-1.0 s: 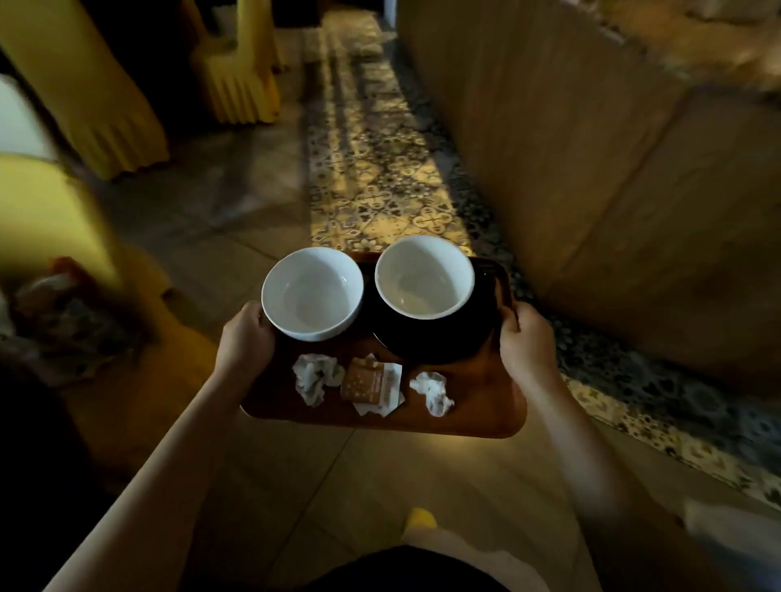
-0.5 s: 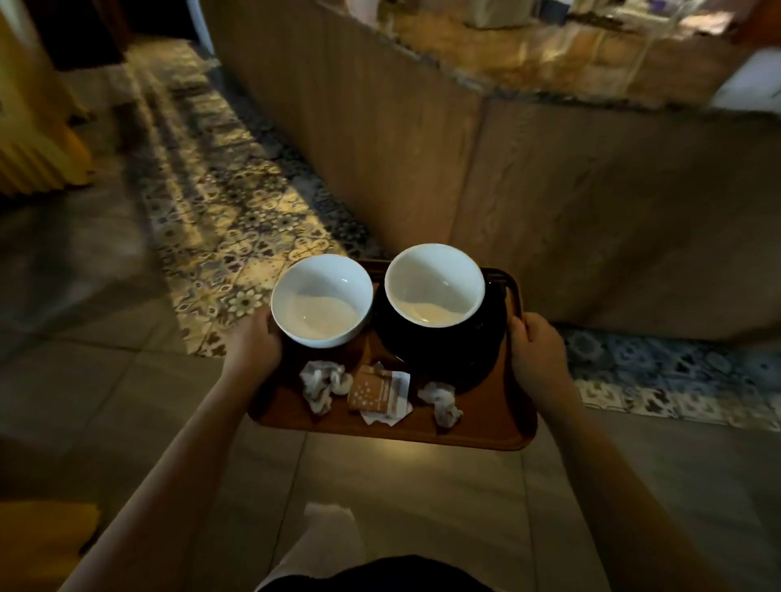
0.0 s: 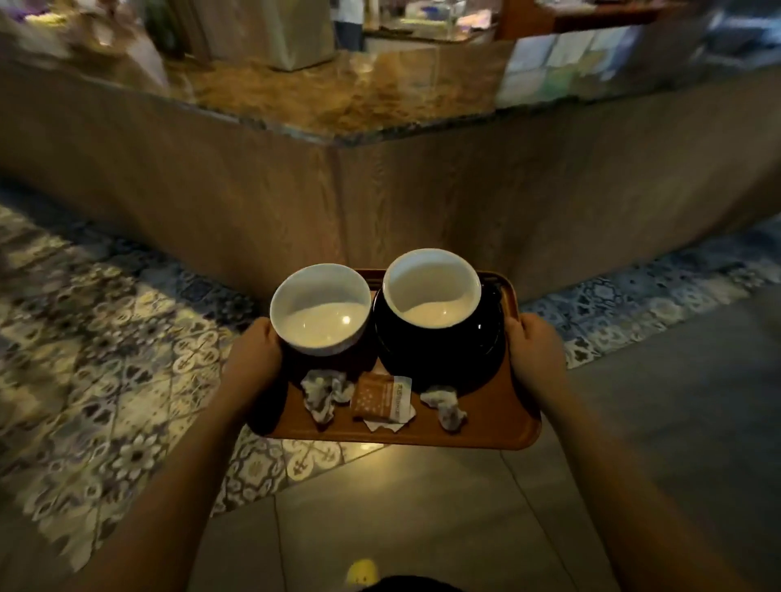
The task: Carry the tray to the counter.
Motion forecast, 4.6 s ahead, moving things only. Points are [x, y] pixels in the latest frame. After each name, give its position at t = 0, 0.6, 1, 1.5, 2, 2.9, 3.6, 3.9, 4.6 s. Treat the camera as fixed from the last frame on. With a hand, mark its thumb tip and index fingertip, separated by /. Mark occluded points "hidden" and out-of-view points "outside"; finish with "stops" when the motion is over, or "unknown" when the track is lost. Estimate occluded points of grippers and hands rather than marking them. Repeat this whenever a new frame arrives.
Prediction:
brown serving tray with dishes and napkins: [393, 359] [451, 232] [489, 161] [494, 103] [483, 79] [493, 83] [498, 86] [498, 84] [500, 72]
left hand: [280, 323]/[278, 324] [365, 201]/[368, 213] [406, 144]/[411, 152] [424, 86]/[425, 98] [427, 66]/[423, 80] [444, 69]/[439, 79] [449, 69]/[441, 81] [451, 68]/[442, 79] [450, 81]/[442, 98]
right hand: [510, 316]/[515, 340] [549, 209]/[551, 222] [569, 133]/[576, 142] [562, 74]/[569, 82] [542, 60]/[544, 66] [548, 66]/[551, 80] [548, 66]/[556, 73] [552, 63]/[555, 71] [555, 77]/[556, 75]

